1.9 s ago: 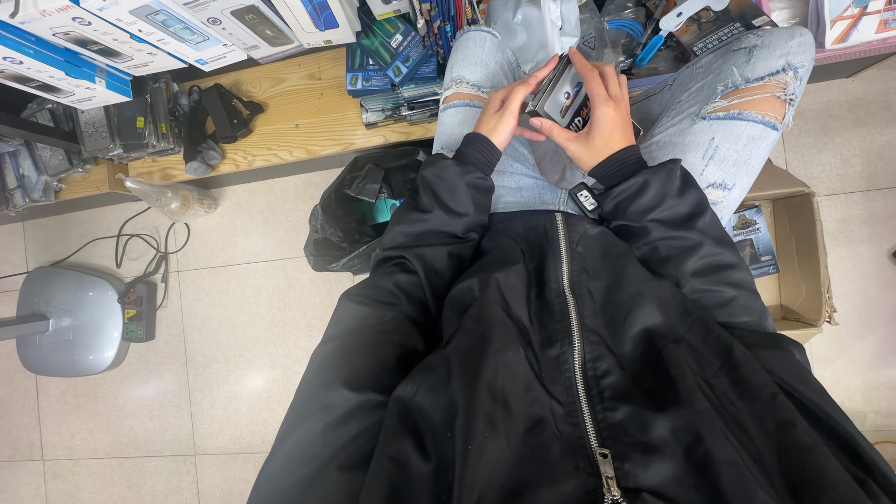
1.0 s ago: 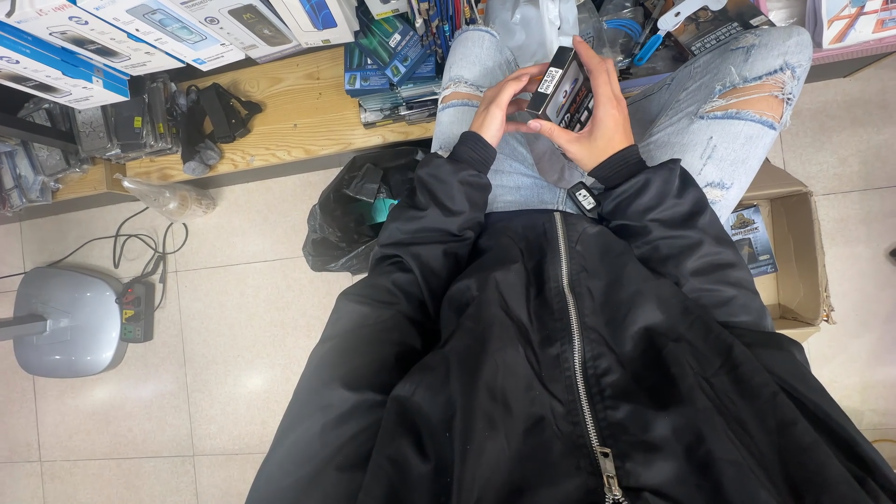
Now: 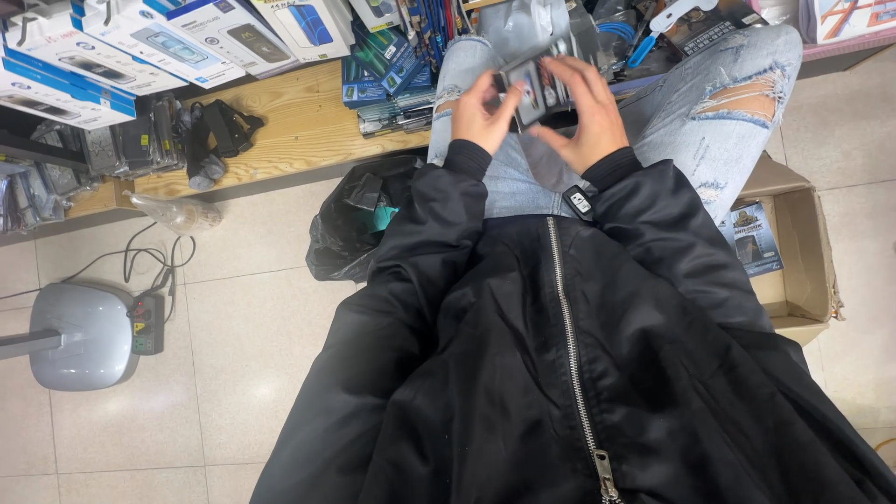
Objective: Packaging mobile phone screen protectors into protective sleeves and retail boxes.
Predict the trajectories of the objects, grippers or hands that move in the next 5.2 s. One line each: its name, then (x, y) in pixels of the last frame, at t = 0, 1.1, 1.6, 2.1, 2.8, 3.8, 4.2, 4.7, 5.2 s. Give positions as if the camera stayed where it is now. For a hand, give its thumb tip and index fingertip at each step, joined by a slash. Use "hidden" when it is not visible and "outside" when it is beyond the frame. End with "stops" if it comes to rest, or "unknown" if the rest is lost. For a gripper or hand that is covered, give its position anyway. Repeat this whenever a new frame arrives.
black HD screen protector box: (535, 87) (477, 8) outside outside stops
antistatic Super Glass retail box: hidden hidden hidden hidden hidden outside (539, 78) stops
left hand: (521, 85)/(514, 73) (479, 10)/(460, 10) outside (544, 9)/(543, 27) (541, 48)/(546, 52) (539, 64)/(547, 66) (565, 110)/(534, 60) (546, 114)/(536, 29) (543, 102)/(537, 32)
right hand: (525, 128)/(547, 62) (549, 122)/(547, 109) (553, 129)/(551, 119) unknown

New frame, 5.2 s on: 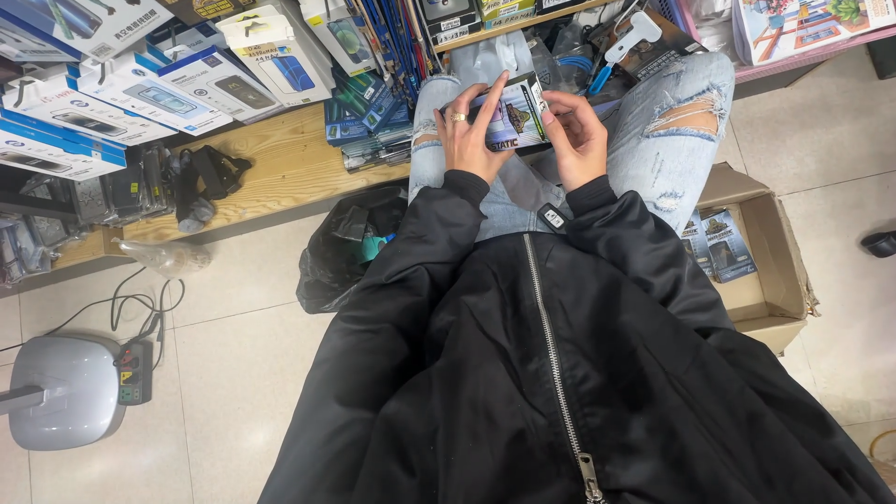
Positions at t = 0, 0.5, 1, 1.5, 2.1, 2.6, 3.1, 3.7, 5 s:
antistatic Super Glass retail box: (510, 115) (490, 113) (493, 115) (493, 115) (508, 109) (498, 115) (449, 109) (507, 107) (544, 121)
left hand: (515, 139)/(503, 81) (479, 127)/(517, 90) (484, 140)/(519, 90) (483, 139)/(514, 87) (502, 142)/(474, 73) (465, 97)/(507, 114) (447, 96)/(444, 101) (540, 145)/(494, 88) (567, 176)/(546, 103)
right hand: (545, 114)/(543, 99) (532, 124)/(541, 107) (534, 125)/(556, 117) (526, 130)/(538, 115) (541, 120)/(543, 113) (537, 129)/(559, 155) (522, 152)/(511, 145) (539, 122)/(511, 132) (548, 131)/(534, 130)

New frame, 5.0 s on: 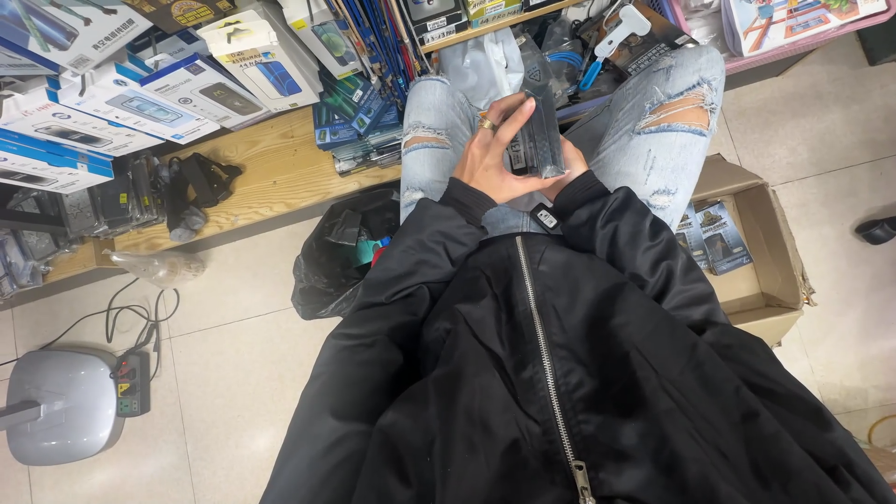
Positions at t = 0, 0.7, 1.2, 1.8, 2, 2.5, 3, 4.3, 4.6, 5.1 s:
antistatic Super Glass retail box: (532, 119) (478, 107) (447, 103) (398, 104) (447, 112) (514, 171) (512, 158) hidden hidden hidden
stack of white protective sleeves: hidden (536, 137) (530, 131) (558, 76) (560, 71) (525, 93) (476, 96) (457, 106) (459, 104) (542, 121)
left hand: (556, 174)/(532, 101) (502, 121)/(410, 67) (461, 94)/(375, 71) (351, 99)/(360, 79) (410, 98)/(425, 98) (501, 106)/(502, 99) (471, 88)/(468, 85) (450, 101)/(451, 104) (452, 109)/(449, 102) (543, 164)/(546, 165)
right hand: (537, 129)/(523, 128) (545, 110)/(523, 128) (541, 109)/(528, 131) (603, 82)/(577, 89) (606, 83)/(581, 88) (579, 93)/(571, 95) (516, 153)/(529, 125) (749, 226)/(752, 231) (624, 96)/(624, 88) (598, 88)/(589, 82)

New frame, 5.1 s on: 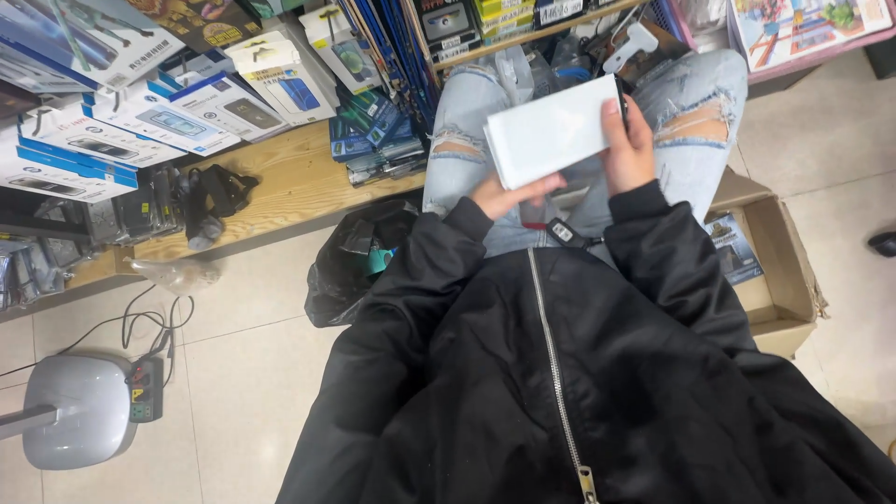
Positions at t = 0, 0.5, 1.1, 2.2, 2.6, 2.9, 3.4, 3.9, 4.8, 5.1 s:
stack of white protective sleeves: (554, 132) (533, 179) (549, 160) (566, 167) (565, 165) (541, 149) (541, 183) (535, 175) (541, 179) (527, 165)
black screen protector with gold logo: hidden hidden hidden (608, 95) (630, 77) (691, 66) (579, 116) (562, 100) (575, 108) (541, 86)
left hand: (556, 173)/(558, 174) (539, 163)/(562, 176) (544, 136)/(550, 140) (561, 181)/(562, 178) (557, 177)/(559, 174) (541, 153)/(543, 149) (547, 157)/(554, 167) (534, 145)/(540, 158) (544, 149)/(544, 168) (520, 133)/(521, 155)
right hand: (610, 100)/(601, 93) (559, 125)/(551, 125) (598, 102)/(595, 100) (624, 88)/(624, 93) (644, 77)/(648, 87) (718, 62)/(688, 48) (603, 91)/(614, 68) (568, 120)/(556, 87) (615, 86)/(617, 52) (558, 141)/(536, 113)

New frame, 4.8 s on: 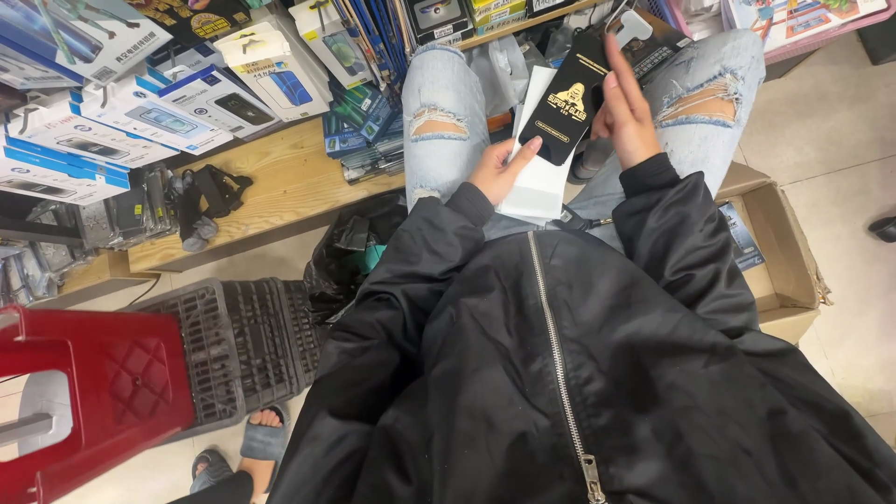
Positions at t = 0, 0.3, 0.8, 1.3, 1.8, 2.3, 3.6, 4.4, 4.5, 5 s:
stack of white protective sleeves: (538, 171) (524, 157) (529, 162) (535, 171) (529, 163) (536, 176) (536, 175) (527, 163) (529, 164) (536, 173)
black screen protector with gold logo: (570, 98) (536, 77) (549, 81) (567, 96) (551, 85) (576, 109) (574, 104) (548, 83) (551, 85) (569, 99)
left hand: (540, 140)/(541, 160) (515, 125)/(517, 147) (521, 131)/(529, 141) (533, 141)/(532, 161) (528, 128)/(531, 148) (540, 148)/(545, 162) (538, 147)/(537, 166) (525, 127)/(529, 148) (528, 126)/(531, 148) (536, 144)/(536, 164)
right hand: (610, 73)/(611, 39) (554, 130)/(531, 103) (586, 88)/(588, 137) (579, 93)/(576, 52) (546, 139)/(529, 126) (609, 74)/(609, 39) (607, 72)/(591, 46) (552, 128)/(528, 120) (559, 119)/(534, 120) (613, 71)/(620, 32)

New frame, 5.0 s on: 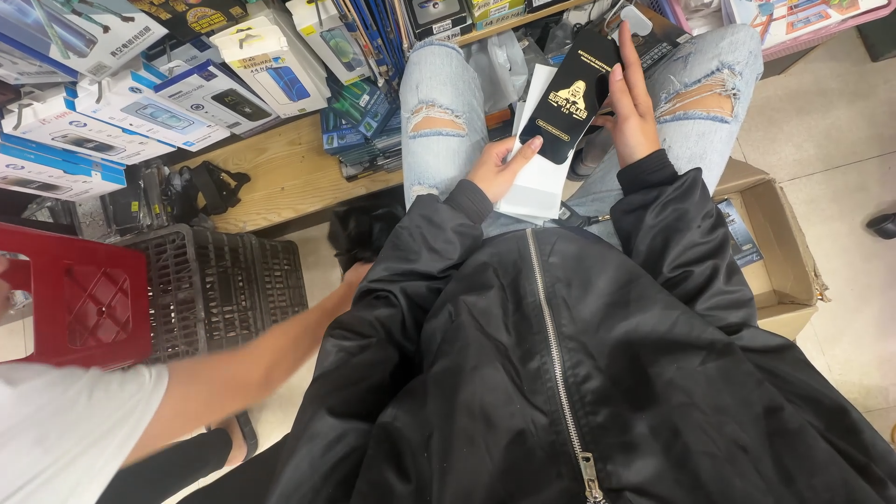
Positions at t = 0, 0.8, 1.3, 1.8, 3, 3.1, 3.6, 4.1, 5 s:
stack of white protective sleeves: (536, 171) (523, 154) (527, 154) (534, 169) stops
black screen protector with gold logo: (570, 97) (532, 70) (538, 70) (566, 89) (571, 94) (572, 95) (576, 103) (564, 93) (574, 106)
left hand: (536, 142)/(537, 162) (515, 120)/(520, 139) (519, 121)/(524, 140) (532, 138)/(534, 158) (536, 141)/(534, 163) (536, 142)/(535, 163) (539, 146)/(534, 169) (535, 137)/(535, 157) (540, 146)/(531, 170)
right hand: (615, 68)/(622, 29) (551, 133)/(528, 119) (556, 123)/(538, 133) (620, 69)/(590, 61) (582, 91)/(541, 106) (593, 81)/(548, 92) (598, 80)/(583, 49) (549, 128)/(527, 124) (601, 75)/(588, 44)

